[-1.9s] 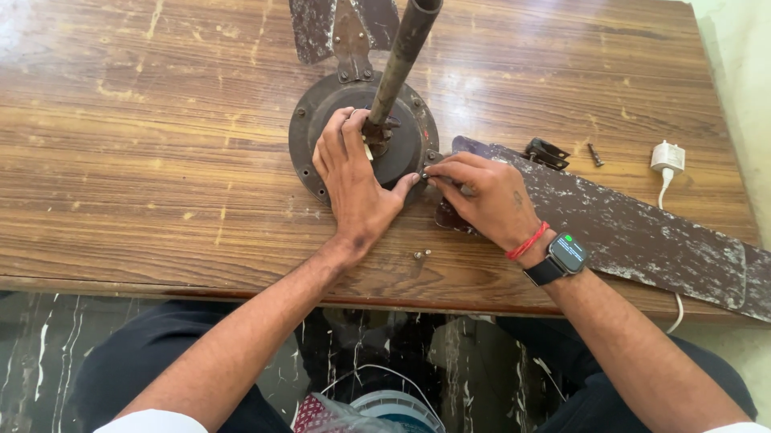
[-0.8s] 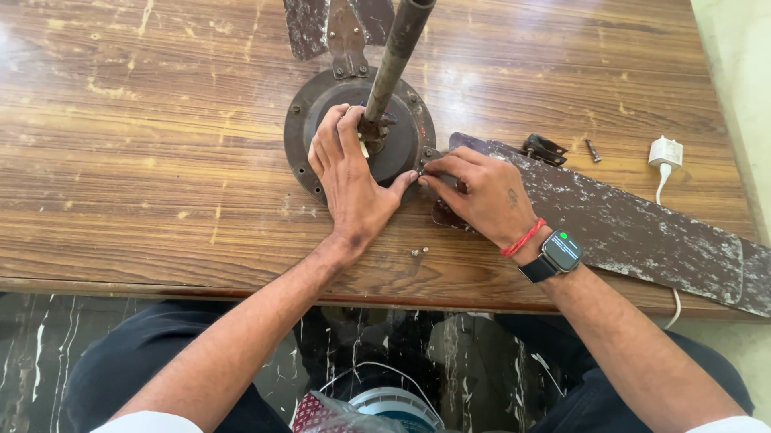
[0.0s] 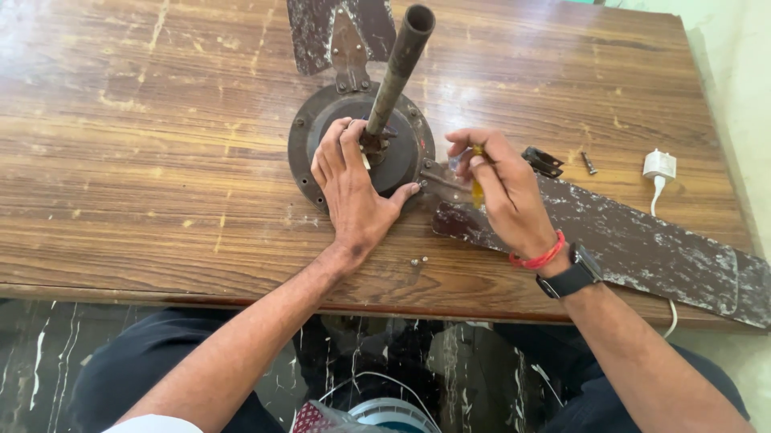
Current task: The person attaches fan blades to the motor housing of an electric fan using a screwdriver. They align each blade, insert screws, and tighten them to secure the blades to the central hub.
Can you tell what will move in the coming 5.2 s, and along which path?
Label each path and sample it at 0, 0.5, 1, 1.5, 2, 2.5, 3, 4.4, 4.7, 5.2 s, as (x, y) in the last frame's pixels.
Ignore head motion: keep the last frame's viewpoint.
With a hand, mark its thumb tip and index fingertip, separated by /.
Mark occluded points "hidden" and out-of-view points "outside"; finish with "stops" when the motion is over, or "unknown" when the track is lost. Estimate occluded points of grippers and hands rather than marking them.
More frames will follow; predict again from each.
yellow-handled screwdriver: (477, 186) (448, 171) (438, 179) stops
right hand: (478, 160)/(451, 141) (462, 165)/(456, 152) (452, 172)/(441, 167) (448, 173)/(438, 170) (446, 178)/(455, 158) (442, 188)/(449, 171) (453, 182)/(454, 169) (452, 182)/(455, 174) stops

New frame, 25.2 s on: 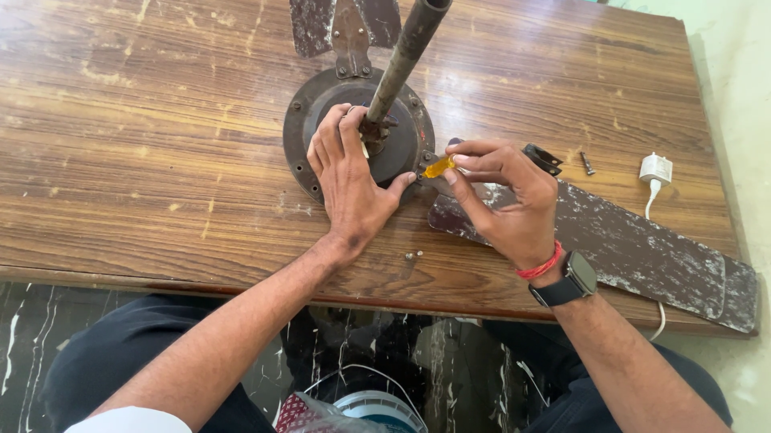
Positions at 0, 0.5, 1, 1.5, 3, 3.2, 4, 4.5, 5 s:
brown ceiling fan with downrod and attached blades: (359, 137) (358, 136) (358, 136) (358, 136) (357, 139) (354, 148) (357, 153) (363, 144) (383, 136)
yellow-handled screwdriver: (437, 167) (436, 167) (437, 167) (437, 166) (440, 166) (462, 177) (479, 283) (481, 187) (471, 197)
left hand: (410, 175)/(364, 109) (410, 175)/(363, 107) (409, 174)/(363, 106) (409, 175)/(364, 107) (408, 167)/(360, 108) (384, 142)/(358, 112) (364, 138)/(335, 118) (379, 139)/(341, 101) (416, 166)/(373, 86)
right hand: (450, 175)/(459, 163) (447, 176)/(452, 158) (446, 175)/(453, 157) (445, 175)/(454, 156) (451, 170)/(463, 150) (469, 173)/(483, 152) (436, 208)/(419, 205) (453, 179)/(452, 159) (443, 186)/(439, 169)

